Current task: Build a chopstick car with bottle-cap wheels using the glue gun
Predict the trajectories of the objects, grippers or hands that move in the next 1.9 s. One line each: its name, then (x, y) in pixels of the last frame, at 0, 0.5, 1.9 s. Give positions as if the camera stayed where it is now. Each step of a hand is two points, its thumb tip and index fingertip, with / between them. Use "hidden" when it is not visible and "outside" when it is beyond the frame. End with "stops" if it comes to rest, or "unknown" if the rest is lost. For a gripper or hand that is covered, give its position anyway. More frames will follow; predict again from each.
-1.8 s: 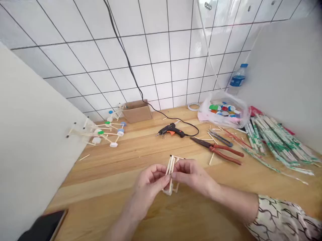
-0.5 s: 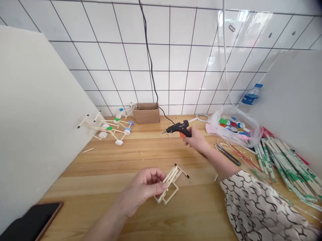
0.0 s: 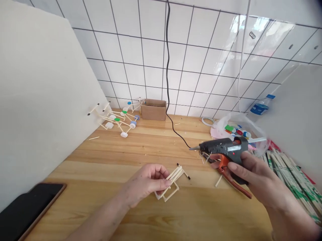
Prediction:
black hot glue gun: (225, 151) (222, 165) (215, 171)
right hand: (228, 161)/(222, 159) (226, 184)/(218, 177) (222, 188)/(219, 182)

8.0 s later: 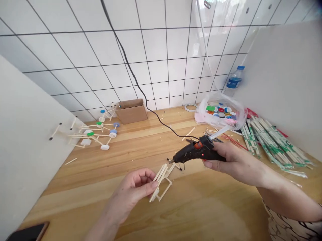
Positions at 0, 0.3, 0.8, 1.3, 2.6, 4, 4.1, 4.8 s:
black hot glue gun: (196, 151) (196, 154) (197, 155) (197, 137) (162, 138) stops
left hand: (163, 182)/(157, 185) (162, 182)/(157, 185) (163, 183)/(157, 184) (164, 183)/(158, 185) (163, 185)/(159, 186) (156, 188)/(154, 184) (156, 190)/(154, 183) (156, 191)/(155, 186)
right hand: (204, 162)/(197, 156) (205, 166)/(198, 161) (207, 168)/(194, 159) (202, 150)/(197, 146) (177, 171)/(175, 173) (168, 218)/(158, 216) (168, 218)/(159, 217) (166, 229)/(152, 209)

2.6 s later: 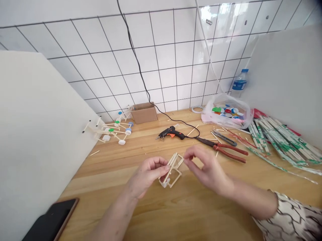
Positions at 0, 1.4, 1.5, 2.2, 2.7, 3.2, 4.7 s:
left hand: (173, 167)/(170, 170) (168, 169)/(165, 168) (167, 171)/(165, 168) (167, 172)/(166, 170) (167, 171)/(166, 169) (166, 171)/(166, 169) (165, 174)/(166, 170)
right hand: (185, 156)/(184, 159) (178, 196)/(169, 193) (177, 196)/(170, 194) (177, 197)/(164, 186) (176, 197)/(165, 187) stops

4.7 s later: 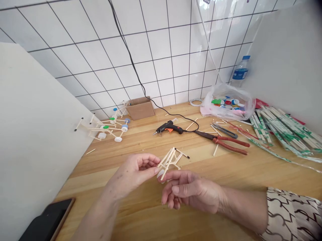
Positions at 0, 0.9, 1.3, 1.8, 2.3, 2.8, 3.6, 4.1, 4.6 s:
left hand: (162, 169)/(163, 166) (162, 168)/(163, 166) (162, 167)/(163, 166) (161, 168)/(162, 164) (158, 159)/(154, 163) (159, 161)/(149, 164) (161, 186)/(159, 173) (165, 182)/(163, 171) (167, 178)/(163, 171)
right hand: (173, 191)/(163, 183) (174, 191)/(163, 184) (174, 191)/(163, 184) (174, 191)/(163, 183) (173, 194)/(164, 187) (186, 173)/(184, 173) (184, 179)/(185, 181) (183, 179)/(181, 180) (185, 173)/(179, 171)

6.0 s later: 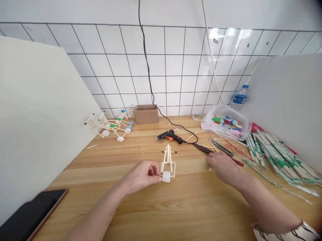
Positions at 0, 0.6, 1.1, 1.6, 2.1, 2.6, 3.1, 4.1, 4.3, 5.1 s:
short chopstick piece: (210, 167) (184, 191) (184, 196) (182, 187) (172, 186) (170, 176) (169, 175) (168, 174) (168, 174) (170, 179)
left hand: (164, 179)/(157, 178) (176, 208)/(170, 207) (179, 192)/(176, 201) (175, 184)/(171, 193) (163, 186)/(159, 192) (158, 175)/(153, 186) (160, 172)/(153, 183) (160, 171)/(153, 183) (160, 171)/(154, 182) (160, 180)/(157, 183)
right hand: (220, 166)/(212, 170) (191, 186)/(189, 193) (179, 191)/(183, 194) (187, 190)/(188, 190) (182, 187)/(185, 189) (182, 178)/(183, 186) (180, 178)/(183, 186) (181, 175)/(182, 187) (182, 175)/(182, 187) (181, 178)/(182, 182)

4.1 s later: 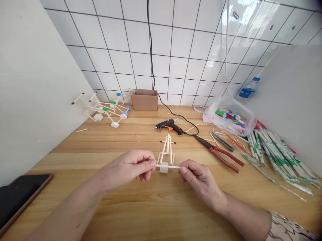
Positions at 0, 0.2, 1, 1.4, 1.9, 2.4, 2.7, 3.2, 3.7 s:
short chopstick piece: (168, 166) (168, 166) (170, 171) (171, 172) (171, 171) (168, 167) (168, 167) (168, 166) (169, 172)
left hand: (159, 163)/(151, 175) (159, 162)/(151, 174) (159, 172)/(155, 175) (160, 181)/(156, 179) (158, 173)/(155, 177) (155, 168)/(151, 172) (157, 166)/(153, 171) (159, 165)/(153, 171) (159, 172)/(154, 178)
right hand: (182, 168)/(182, 180) (183, 168)/(181, 180) (182, 171)/(183, 175) (184, 169)/(184, 172) (184, 171)/(183, 175) stops

